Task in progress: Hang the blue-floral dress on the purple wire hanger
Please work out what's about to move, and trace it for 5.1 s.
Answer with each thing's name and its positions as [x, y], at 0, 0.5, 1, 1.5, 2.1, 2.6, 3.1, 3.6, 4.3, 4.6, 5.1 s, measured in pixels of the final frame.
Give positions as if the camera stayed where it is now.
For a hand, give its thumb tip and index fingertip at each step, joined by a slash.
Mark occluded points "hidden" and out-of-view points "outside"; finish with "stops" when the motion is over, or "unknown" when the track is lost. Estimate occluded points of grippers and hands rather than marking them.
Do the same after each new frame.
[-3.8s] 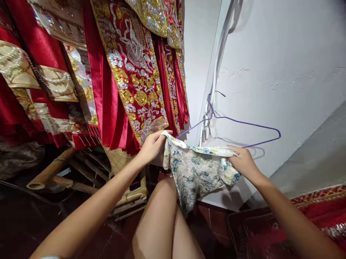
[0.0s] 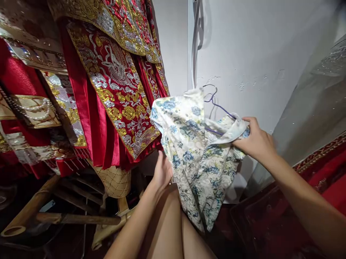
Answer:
blue-floral dress: [195, 157] [194, 160] [196, 169] [196, 169] [205, 170] [204, 162] [203, 167] [197, 159] [196, 204] [201, 211] [197, 190]
purple wire hanger: [214, 115] [200, 127] [201, 128] [202, 129] [202, 128] [201, 124] [200, 125] [193, 131] stops
left hand: [169, 152]/[181, 150] [195, 190]/[187, 176] [189, 191]/[183, 181] [194, 196]/[182, 183] [204, 196]/[209, 200] [203, 196]/[206, 198] [204, 137]/[207, 139] [152, 147]/[153, 143] [184, 183]/[186, 191] [200, 189]/[202, 178] [175, 201]/[171, 206]
right hand: [229, 139]/[239, 122] [193, 181]/[184, 164] [206, 187]/[214, 204] [212, 188]/[218, 206] [206, 158]/[207, 166] [205, 131]/[207, 137] [203, 139]/[203, 147] [198, 172]/[199, 185] [207, 188]/[199, 196] [197, 211]/[192, 204] [201, 147]/[197, 143]

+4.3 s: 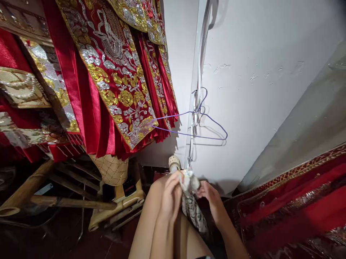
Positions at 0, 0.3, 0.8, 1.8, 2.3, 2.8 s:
blue-floral dress: [192, 198] [197, 205] [194, 183] [209, 165] [204, 166] [200, 167]
purple wire hanger: [194, 124] [194, 124] [194, 124] [194, 124] [198, 119] [203, 115]
left hand: [181, 176]/[183, 185] [197, 184]/[199, 173] [170, 194]/[166, 197] [174, 127]/[176, 130] unknown
right hand: [204, 183]/[195, 189] [192, 205]/[188, 197] [201, 141]/[197, 137] [246, 131]/[248, 118] unknown

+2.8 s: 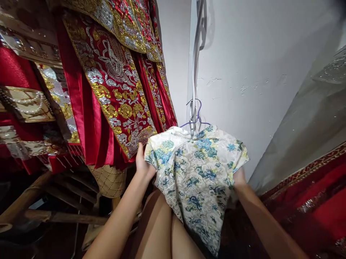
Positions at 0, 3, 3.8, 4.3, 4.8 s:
blue-floral dress: [197, 176] [180, 166] [182, 173] [194, 165] [194, 166]
right hand: [229, 157]/[215, 151] [199, 185]/[200, 200] [201, 193]/[202, 203] [193, 203]/[194, 212] [199, 181]/[199, 188]

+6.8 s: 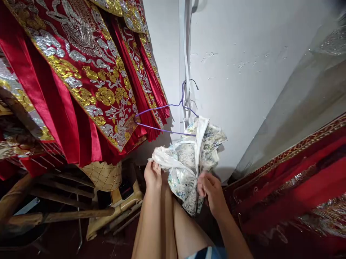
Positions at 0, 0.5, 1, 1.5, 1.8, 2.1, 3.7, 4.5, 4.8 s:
blue-floral dress: [190, 162] [195, 191] [209, 192] [215, 194] [185, 169] [180, 166] [189, 160] [148, 208] [178, 155]
purple wire hanger: [177, 117] [177, 117] [177, 117] [177, 117] [177, 117] [177, 117] [185, 109] [143, 160] [196, 111]
left hand: [154, 162]/[155, 162] [209, 189]/[213, 194] [193, 169]/[196, 158] [180, 191]/[172, 191] [157, 166]/[157, 164] [150, 149]/[156, 148] [139, 122]/[150, 120] [164, 113]/[175, 124] [161, 134]/[175, 141]

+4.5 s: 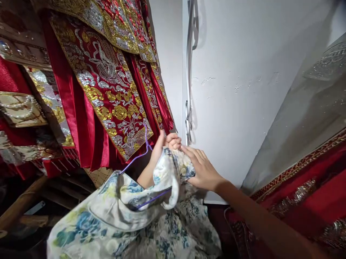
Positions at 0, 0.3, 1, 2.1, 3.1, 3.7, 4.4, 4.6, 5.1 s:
blue-floral dress: [146, 216] [178, 167] [185, 167] [194, 168] [193, 163] [196, 199] [188, 180] [181, 177] [188, 175]
purple wire hanger: [145, 169] [195, 127] [190, 131] [194, 125] [192, 131] stops
left hand: [166, 129]/[175, 139] [163, 147]/[175, 153] [175, 183]/[175, 176] [197, 204]/[199, 209] [155, 159]/[156, 158] [208, 191]/[212, 185] [157, 173]/[157, 178] [147, 168]/[150, 169] [160, 136]/[155, 140]
right hand: [187, 174]/[181, 147] [215, 152]/[220, 134] [193, 190]/[191, 203] [197, 130]/[197, 137] [196, 176]/[198, 183] [205, 169]/[194, 180] [200, 142]/[198, 139] [200, 146]/[201, 149] [215, 152]/[220, 157]

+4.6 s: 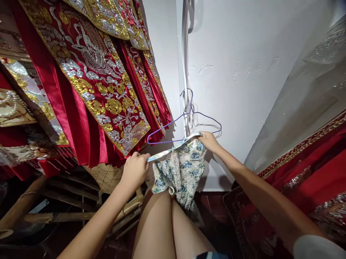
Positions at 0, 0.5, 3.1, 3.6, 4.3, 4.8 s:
blue-floral dress: [181, 169] [187, 166] hidden [177, 161] [183, 159] [189, 159]
purple wire hanger: [187, 124] [187, 124] hidden [186, 120] [183, 121] [184, 115]
left hand: [146, 162]/[150, 163] [158, 130]/[153, 134] unknown
right hand: [198, 137]/[199, 141] [213, 143]/[218, 148] [212, 224]/[192, 189] [197, 176]/[197, 184] [197, 175]/[198, 186] [186, 128]/[187, 133]

